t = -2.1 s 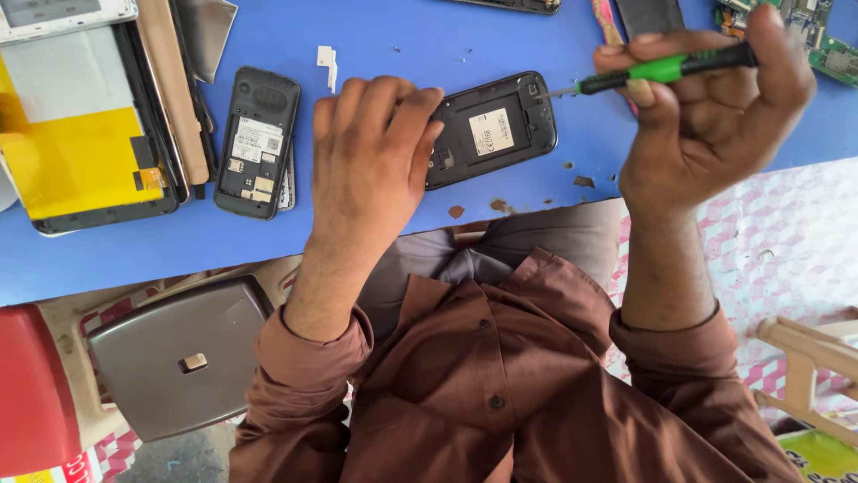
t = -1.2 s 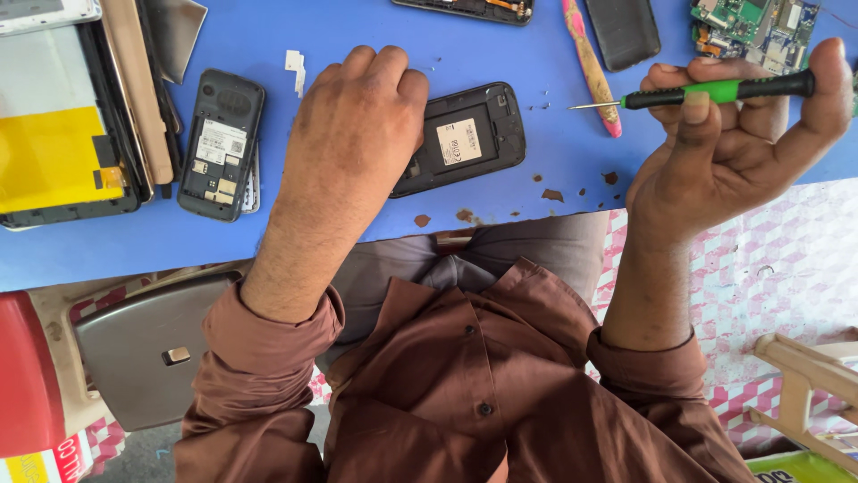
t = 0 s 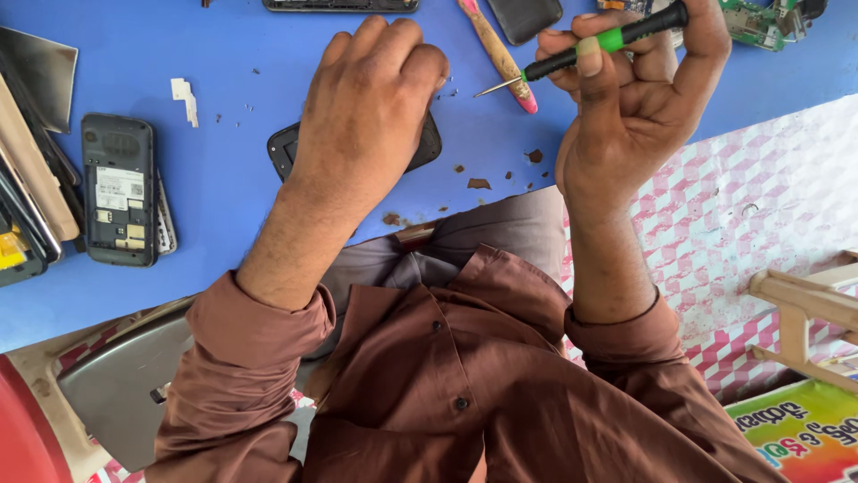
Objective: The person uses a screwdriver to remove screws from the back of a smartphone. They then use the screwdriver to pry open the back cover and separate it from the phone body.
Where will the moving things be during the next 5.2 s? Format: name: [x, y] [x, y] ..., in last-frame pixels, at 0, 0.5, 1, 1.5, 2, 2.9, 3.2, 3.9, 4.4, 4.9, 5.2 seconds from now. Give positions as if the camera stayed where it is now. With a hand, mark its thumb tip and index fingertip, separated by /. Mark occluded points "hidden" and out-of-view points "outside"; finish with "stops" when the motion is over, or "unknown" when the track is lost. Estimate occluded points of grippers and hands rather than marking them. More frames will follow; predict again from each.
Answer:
green and black screwdriver: [598, 46] [604, 42] [600, 43] [600, 41] [604, 33] [611, 33] [616, 33] [616, 30] [625, 36] [622, 41] [615, 39]
left hand: [430, 80]/[428, 79] [411, 70]/[410, 70] [281, 77]/[284, 63] [317, 61]/[310, 65] [409, 73]/[395, 76] [459, 83]/[430, 77] [464, 64]/[433, 66] [461, 66]/[443, 53] [445, 69]/[427, 67] [438, 49]/[431, 57] [345, 109]/[331, 92]
right hand: [591, 43]/outside [597, 39]/outside [591, 31]/outside [592, 26]/outside [600, 22]/outside [607, 26]/outside [607, 27]/outside [612, 27]/outside [625, 29]/outside stops

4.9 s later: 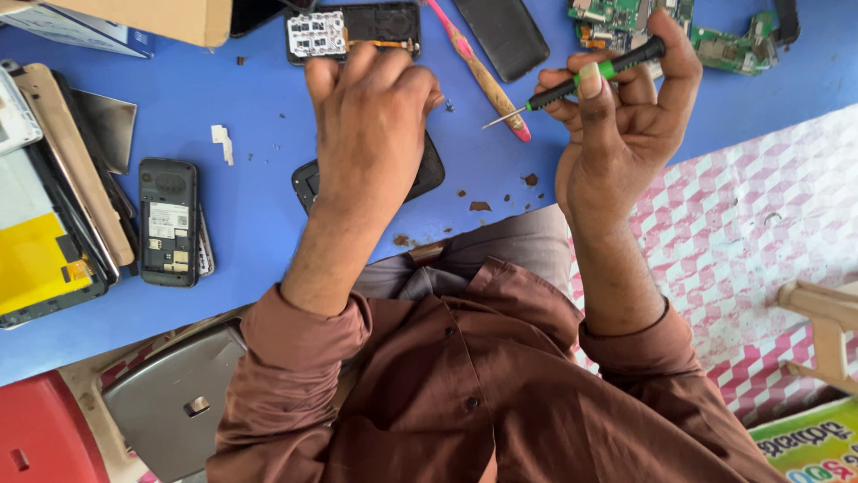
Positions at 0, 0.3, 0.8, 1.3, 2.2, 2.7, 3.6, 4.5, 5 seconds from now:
green and black screwdriver: [590, 78] [585, 77] [561, 64] [478, 117] [498, 116] [509, 108] [509, 103] [447, 154] [454, 146]
black smartphone with open back: [367, 172] [367, 172] [366, 173] [363, 175] [347, 195] [371, 193] [357, 156] stops
left hand: [434, 91]/[428, 98] [355, 144]/[343, 131] [347, 242]/[276, 164] [336, 243]/[281, 184] [348, 287]/[264, 214] [390, 279]/[298, 229] [389, 235]/[322, 175] [389, 243]/[327, 183] [391, 243]/[327, 184]
right hand: [589, 70]/[658, 16] [587, 69]/[655, 17] [549, 70]/[597, 33] [468, 123]/[524, 68] [487, 105]/[544, 57] [500, 100]/[559, 56] [500, 103]/[568, 58] [446, 155]/[476, 116] [445, 151]/[494, 105]

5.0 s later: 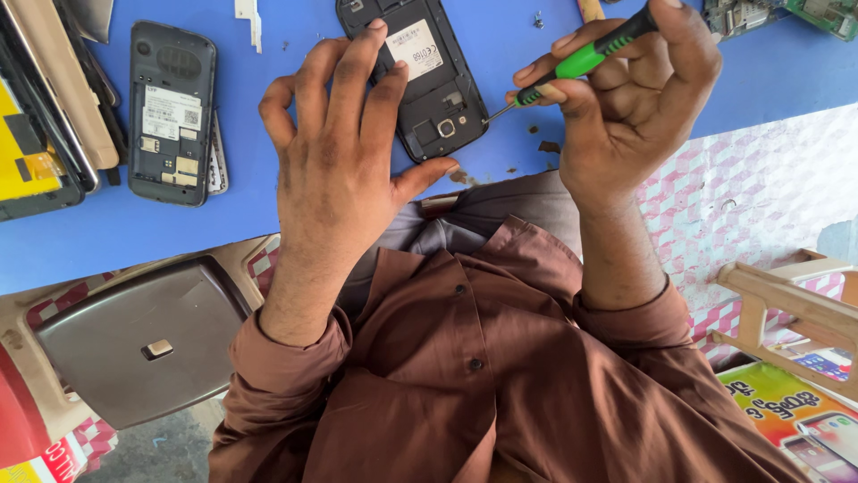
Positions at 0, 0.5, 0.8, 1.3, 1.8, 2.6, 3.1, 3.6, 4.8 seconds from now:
green and black screwdriver: [581, 60] [575, 61] [569, 66] [595, 41] [582, 66] [532, 89] [511, 113] [534, 103] [544, 60]
right hand: [560, 66]/[666, 10] [547, 65]/[653, 25] [542, 71]/[646, 11] [568, 43]/outside [564, 71]/[673, 12] [486, 126]/[572, 44] [481, 161]/[526, 91] [483, 122]/[564, 68] [498, 90]/[580, 17]

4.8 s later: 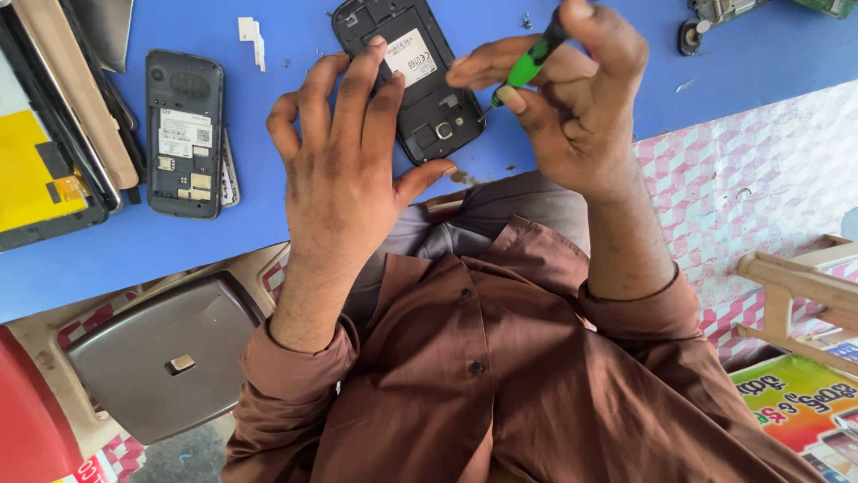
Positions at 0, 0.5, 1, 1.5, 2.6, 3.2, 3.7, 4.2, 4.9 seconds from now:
green and black screwdriver: [526, 67] [519, 88] [510, 99] [523, 83] [530, 89] [537, 84] [529, 84] [527, 98] [532, 93]
right hand: [486, 97]/[552, 27] [498, 95]/[546, 45] [477, 130]/[541, 60] [500, 117]/[563, 47] [519, 112]/[576, 61] [500, 105]/[590, 42] [525, 89]/[582, 37] [505, 132]/[570, 72] [518, 101]/[533, 64]

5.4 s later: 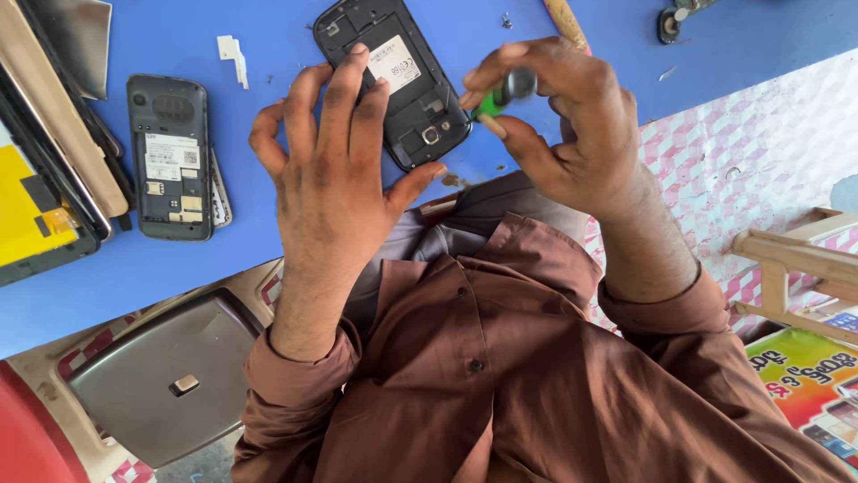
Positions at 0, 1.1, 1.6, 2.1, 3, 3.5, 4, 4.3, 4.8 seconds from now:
green and black screwdriver: [497, 97] [556, 64] [629, 5] outside outside outside outside [654, 1] [622, 3]
black smartphone with open back: [391, 79] [386, 82] [388, 72] [392, 62] [386, 69] [386, 69] [386, 69] [399, 83] [396, 93]
left hand: [445, 175]/[370, 104] [431, 175]/[363, 99] [455, 129]/[454, 130] [461, 105]/[456, 117] [468, 75]/[466, 73] [502, 10]/[502, 26] [508, 4]/[513, 9] [427, 81]/[423, 43] [441, 190]/[393, 107]
right hand: [496, 115]/[528, 68] [535, 68]/[612, 9] [618, 4]/outside outside outside outside outside outside outside

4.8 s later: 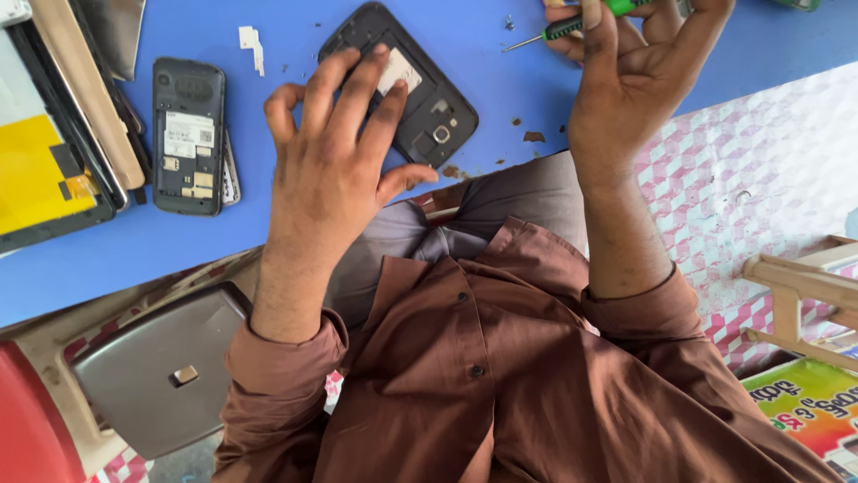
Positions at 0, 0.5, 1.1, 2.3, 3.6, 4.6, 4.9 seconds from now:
green and black screwdriver: [610, 9] outside outside [605, 37] [506, 83] [498, 87] [490, 97]
black smartphone with open back: [398, 89] [404, 100] [401, 102] [412, 111] stops
left hand: [435, 180]/[393, 97] [438, 192]/[393, 91] [439, 188]/[397, 103] [426, 178]/[379, 91] stops
right hand: [593, 3]/outside outside outside [594, 39]/outside [466, 94]/[525, 41] [470, 99]/[517, 28] [464, 126]/[495, 56]

